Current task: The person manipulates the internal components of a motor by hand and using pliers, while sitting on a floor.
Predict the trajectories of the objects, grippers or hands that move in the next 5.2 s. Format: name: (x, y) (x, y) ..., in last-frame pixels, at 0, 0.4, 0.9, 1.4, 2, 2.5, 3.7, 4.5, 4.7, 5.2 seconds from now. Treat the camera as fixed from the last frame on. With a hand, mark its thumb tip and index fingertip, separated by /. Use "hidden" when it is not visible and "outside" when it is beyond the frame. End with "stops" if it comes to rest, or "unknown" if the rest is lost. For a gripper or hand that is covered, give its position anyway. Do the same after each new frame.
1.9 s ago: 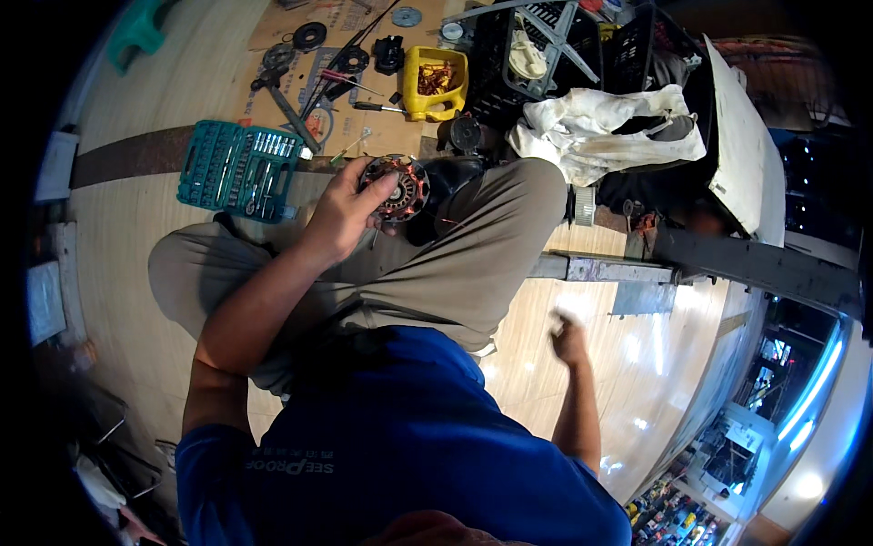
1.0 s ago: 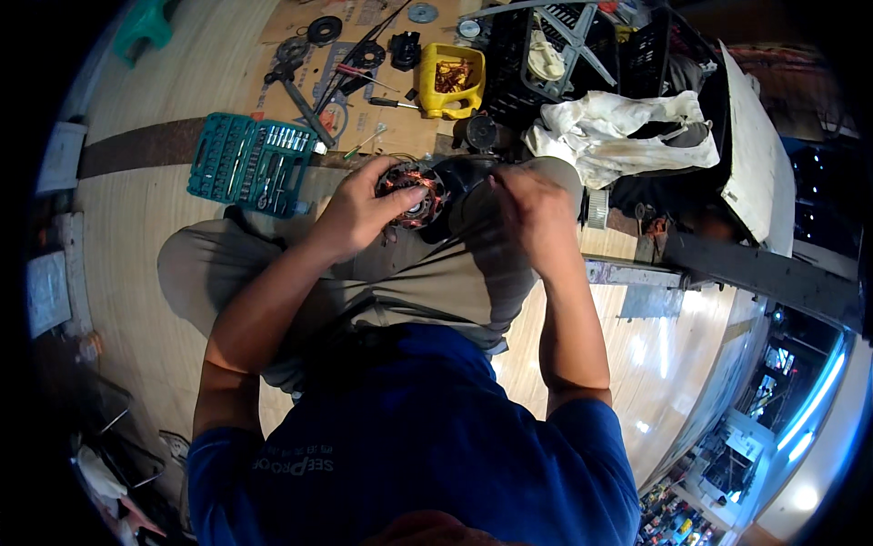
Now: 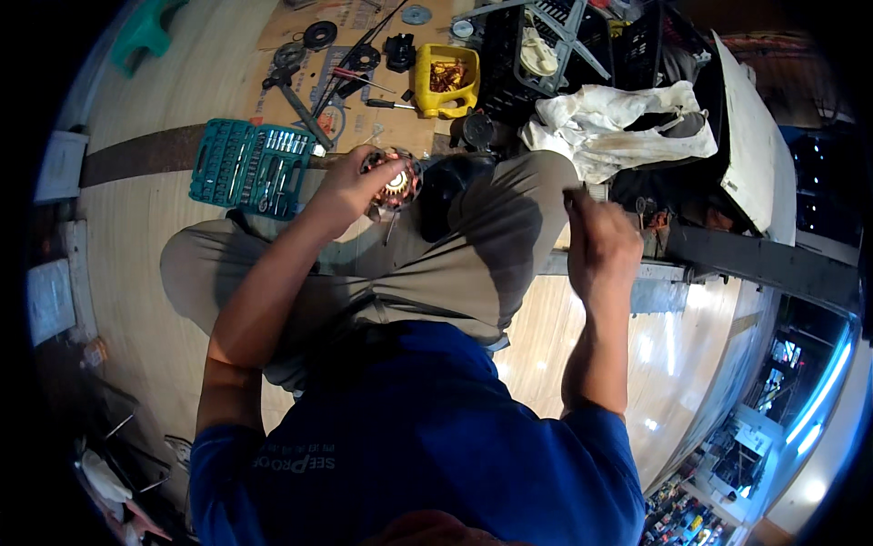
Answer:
round motor stator with copper windings: (391, 179) (387, 154) (412, 180) (407, 182) (409, 197) (408, 183) (382, 154) (373, 147) (405, 190) (399, 185)
thin copper wire strand: hidden hidden hidden hidden (463, 188) (469, 228) (482, 209) hidden hidden hidden
left hand: (399, 164)/(396, 165) (378, 133)/(393, 138) (406, 167)/(416, 160) (399, 175)/(403, 158) (414, 190)/(417, 173) (390, 161)/(407, 156) (364, 139)/(386, 140) (357, 133)/(378, 136) (404, 166)/(419, 167) (407, 176)/(395, 160)
right hand: (572, 208)/(571, 195) (592, 299)/(592, 297) (573, 326)/(579, 302) (441, 215)/(441, 210) (491, 166)/(488, 153) (510, 245)/(510, 233) (554, 269)/(556, 265) (595, 287)/(596, 282) (606, 290)/(603, 287) (659, 300)/(660, 292)

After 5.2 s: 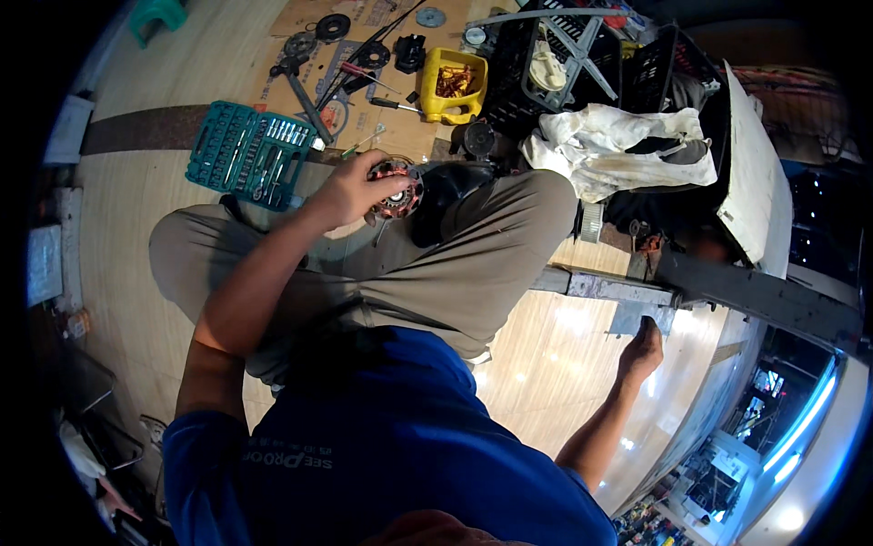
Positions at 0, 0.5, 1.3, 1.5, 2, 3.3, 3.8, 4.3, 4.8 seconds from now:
round motor stator with copper windings: (394, 188) (402, 192) (398, 200) (390, 180) (393, 202) (391, 167) (400, 186) (382, 174) (396, 200)
thin copper wire strand: hidden (444, 199) (443, 195) (451, 193) (466, 188) hidden hidden (457, 225) (473, 166)
left hand: (403, 180)/(393, 163) (400, 185)/(400, 166) (400, 203)/(401, 173) (396, 175)/(392, 159) (393, 188)/(401, 173) (378, 152)/(389, 147) (390, 174)/(395, 158) (377, 161)/(384, 157) (400, 191)/(405, 177)
right hand: (645, 325)/(646, 317) (590, 329)/(594, 313) (463, 201)/(464, 190) (451, 249)/(452, 241) (538, 192)/(530, 174) (617, 362)/(636, 333) (434, 203)/(429, 176) (462, 237)/(460, 228) (517, 162)/(523, 156)

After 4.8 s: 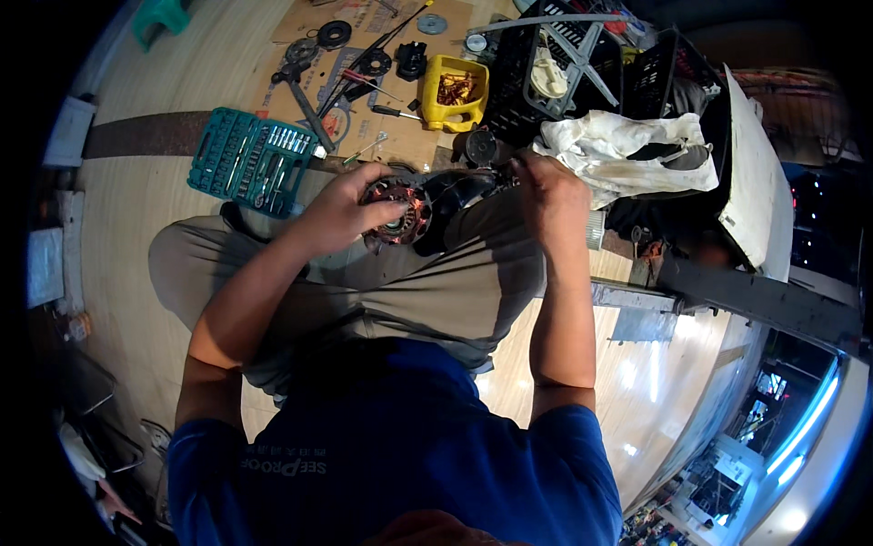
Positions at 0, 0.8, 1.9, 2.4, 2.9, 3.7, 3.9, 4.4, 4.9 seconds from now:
round motor stator with copper windings: (396, 210) (376, 167) (382, 169) (391, 197) (389, 183) (378, 173) (374, 162) (373, 161) (375, 168)
thin copper wire strand: (472, 175) (476, 221) hidden (444, 171) (454, 247) (455, 172) (452, 170) (420, 174) (411, 178)
left hand: (399, 201)/(404, 186) (363, 147)/(376, 149) (364, 162)/(370, 149) (394, 197)/(392, 174) (372, 165)/(388, 161) (346, 154)/(378, 148) stops
right hand: (516, 170)/(522, 164) (606, 303)/(608, 302) (422, 198)/(432, 165) (473, 177)/(463, 159) (479, 241)/(485, 239) (502, 199)/(494, 189) (505, 191)/(499, 177) (438, 201)/(442, 162) (421, 192)/(422, 184)

